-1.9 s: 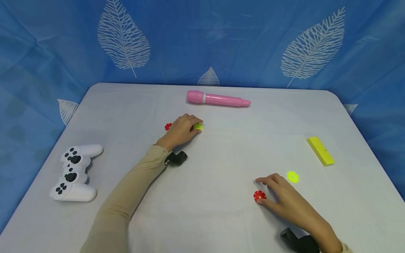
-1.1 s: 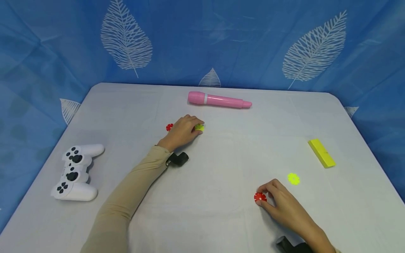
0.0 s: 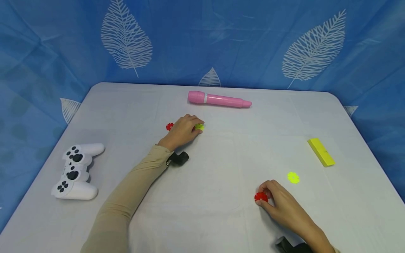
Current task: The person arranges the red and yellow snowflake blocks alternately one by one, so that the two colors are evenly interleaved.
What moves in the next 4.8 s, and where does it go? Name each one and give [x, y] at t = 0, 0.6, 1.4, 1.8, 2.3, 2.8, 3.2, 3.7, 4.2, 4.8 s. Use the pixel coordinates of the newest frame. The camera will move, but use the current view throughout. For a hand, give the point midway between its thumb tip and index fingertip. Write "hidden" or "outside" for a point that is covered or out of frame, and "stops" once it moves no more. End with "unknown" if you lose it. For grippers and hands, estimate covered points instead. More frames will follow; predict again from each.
red snowflake block: [261, 197] [264, 198] [260, 192] [258, 179] [235, 144] [213, 127] [208, 126] stops
right hand: [260, 200] [257, 198] [256, 192] [256, 176] [234, 141] [214, 123] [209, 121] [208, 125] [207, 127] [207, 138]

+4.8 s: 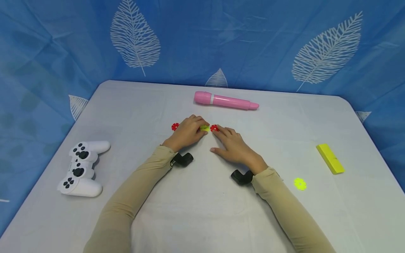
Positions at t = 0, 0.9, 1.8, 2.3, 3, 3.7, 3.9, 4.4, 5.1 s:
left hand: [209, 129] [209, 129] [219, 131] [221, 129] [220, 133] stops
right hand: [213, 140] [214, 141] [255, 163] [288, 170] [301, 180] [302, 185] [302, 185] [304, 185] [297, 186]

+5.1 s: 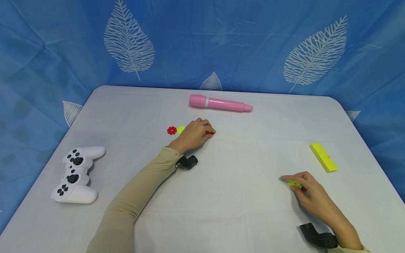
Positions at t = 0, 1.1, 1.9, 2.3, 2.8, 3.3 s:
yellow snowflake block: [295, 184] [276, 186] [238, 147] [224, 134] [219, 130] [220, 129]
right hand: [290, 185] [272, 188] [236, 146] [224, 131] [219, 125] [220, 125]

